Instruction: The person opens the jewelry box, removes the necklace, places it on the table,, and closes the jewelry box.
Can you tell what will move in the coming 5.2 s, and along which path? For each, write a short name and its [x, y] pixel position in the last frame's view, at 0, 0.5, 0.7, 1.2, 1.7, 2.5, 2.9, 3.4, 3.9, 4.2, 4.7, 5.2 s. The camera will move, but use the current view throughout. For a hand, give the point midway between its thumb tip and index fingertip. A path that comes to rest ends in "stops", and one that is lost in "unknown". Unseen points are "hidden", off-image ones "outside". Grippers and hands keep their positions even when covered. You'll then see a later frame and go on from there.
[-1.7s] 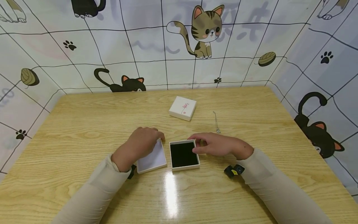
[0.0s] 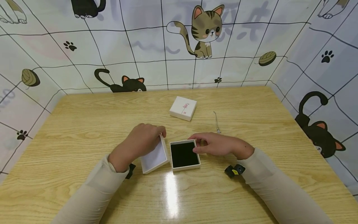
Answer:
white jewelry box lid with pink print: [155, 157] [162, 151] [165, 150] [167, 142] [167, 139] [165, 136] [169, 136] [175, 141] [179, 145] [179, 148] [183, 149] [184, 149]
white jewelry box base with black lining: [185, 155] [185, 155] [186, 155] [185, 155] [185, 155] [185, 154] [186, 154] [189, 156] [187, 163] stops
left hand: [163, 136] [166, 132] [167, 132] [169, 128] [167, 126] [167, 121] [170, 121] [173, 130] [174, 136] stops

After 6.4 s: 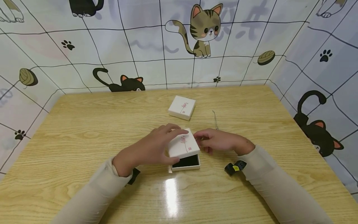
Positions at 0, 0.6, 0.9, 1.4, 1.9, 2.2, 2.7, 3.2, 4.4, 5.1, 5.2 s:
white jewelry box lid with pink print: [183, 145] [186, 151] [187, 151] [186, 151] [186, 152] [186, 152] [185, 153] [184, 153] [155, 124] [147, 117] [147, 117]
left hand: [186, 147] [189, 155] [188, 157] [188, 158] [188, 158] [187, 160] [187, 161] [187, 163] [152, 132] [169, 118] [175, 116]

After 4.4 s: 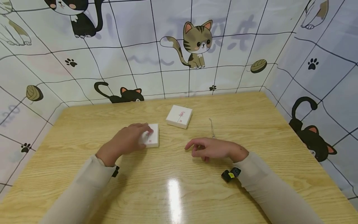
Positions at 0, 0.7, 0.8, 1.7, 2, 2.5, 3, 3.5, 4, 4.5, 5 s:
white jewelry box lid with pink print: [149, 135] [141, 129] stops
white jewelry box lid with pink print: [179, 116] [179, 116] [179, 116] [184, 118] [184, 123] [184, 137] [183, 150] [180, 155] [181, 155] [183, 158] [183, 159]
left hand: [150, 140] [166, 126] [172, 124] [189, 118] [189, 123] [186, 138] [184, 151] [181, 155] [185, 156] [188, 159] [189, 163]
right hand: [191, 153] [191, 153] [190, 154] [197, 151] [199, 149] [200, 144] [197, 148] [191, 155] [190, 156] [188, 157] [187, 158]

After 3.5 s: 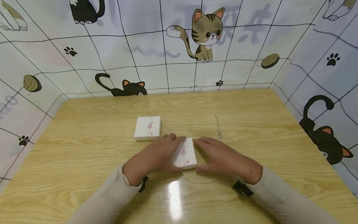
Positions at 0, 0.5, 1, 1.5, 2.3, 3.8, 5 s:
left hand: [186, 154] [191, 155] [195, 158] [196, 163] stops

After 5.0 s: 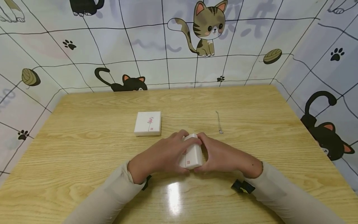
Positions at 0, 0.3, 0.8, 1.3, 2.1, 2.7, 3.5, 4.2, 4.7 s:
white jewelry box lid with pink print: [191, 154] [191, 154] [191, 154] [190, 153] [183, 150] [170, 155] [156, 158] [148, 148] [148, 148]
left hand: [197, 159] [197, 158] [196, 159] [196, 158] [190, 154] [177, 157] [158, 162] [181, 155] [194, 154]
right hand: [196, 156] [196, 157] [197, 157] [195, 155] [198, 154] [204, 153] stops

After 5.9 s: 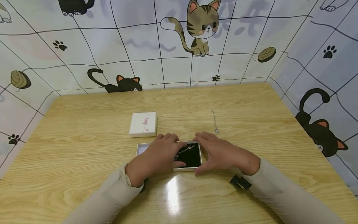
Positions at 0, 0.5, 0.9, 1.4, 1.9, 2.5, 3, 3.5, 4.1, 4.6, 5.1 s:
left hand: [188, 156] [187, 157] [187, 157] [187, 158] [187, 158] [187, 157] [189, 150] [189, 150] [185, 151] [177, 155] [178, 154]

